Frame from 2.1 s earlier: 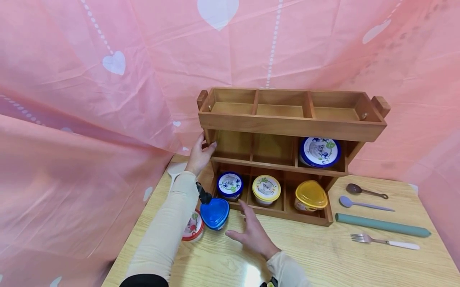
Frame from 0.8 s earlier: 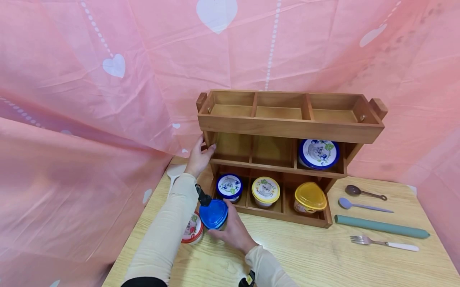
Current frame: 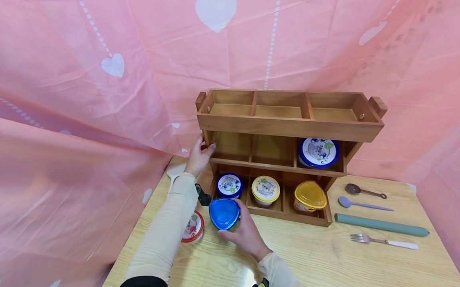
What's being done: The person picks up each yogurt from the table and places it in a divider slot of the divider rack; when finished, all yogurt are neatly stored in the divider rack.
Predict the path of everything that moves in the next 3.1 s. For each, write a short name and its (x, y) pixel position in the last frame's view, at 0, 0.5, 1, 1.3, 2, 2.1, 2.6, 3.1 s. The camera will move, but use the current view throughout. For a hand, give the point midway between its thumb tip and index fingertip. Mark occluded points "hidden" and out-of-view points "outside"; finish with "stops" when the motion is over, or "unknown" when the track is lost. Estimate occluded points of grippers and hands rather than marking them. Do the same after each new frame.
blue triangular-lid yogurt cup: (224, 214) (241, 216) (258, 213) (264, 204) (281, 168) (282, 165) (280, 156) (276, 154)
right hand: (234, 214) (252, 217) (268, 214) (274, 205) (292, 171) (293, 168) (291, 159) (287, 156)

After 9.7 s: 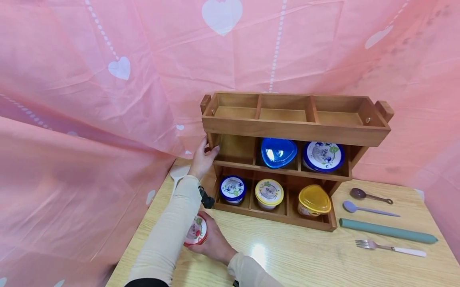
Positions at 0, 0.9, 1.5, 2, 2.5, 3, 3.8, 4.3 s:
red round-lid yogurt cup: (195, 230) (215, 230) (223, 227) (235, 221) (240, 197) (239, 176) (235, 152) (234, 147)
right hand: (199, 228) (223, 229) (231, 226) (243, 219) (249, 197) (248, 175) (243, 151) (243, 145)

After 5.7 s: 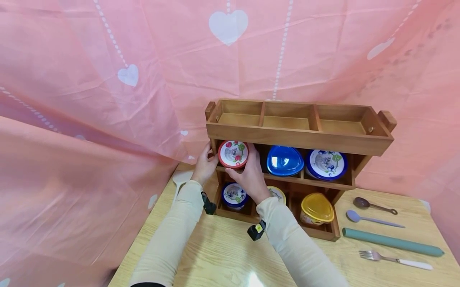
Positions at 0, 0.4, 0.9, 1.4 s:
right hand: (243, 154) (248, 163) (264, 192) (296, 206)

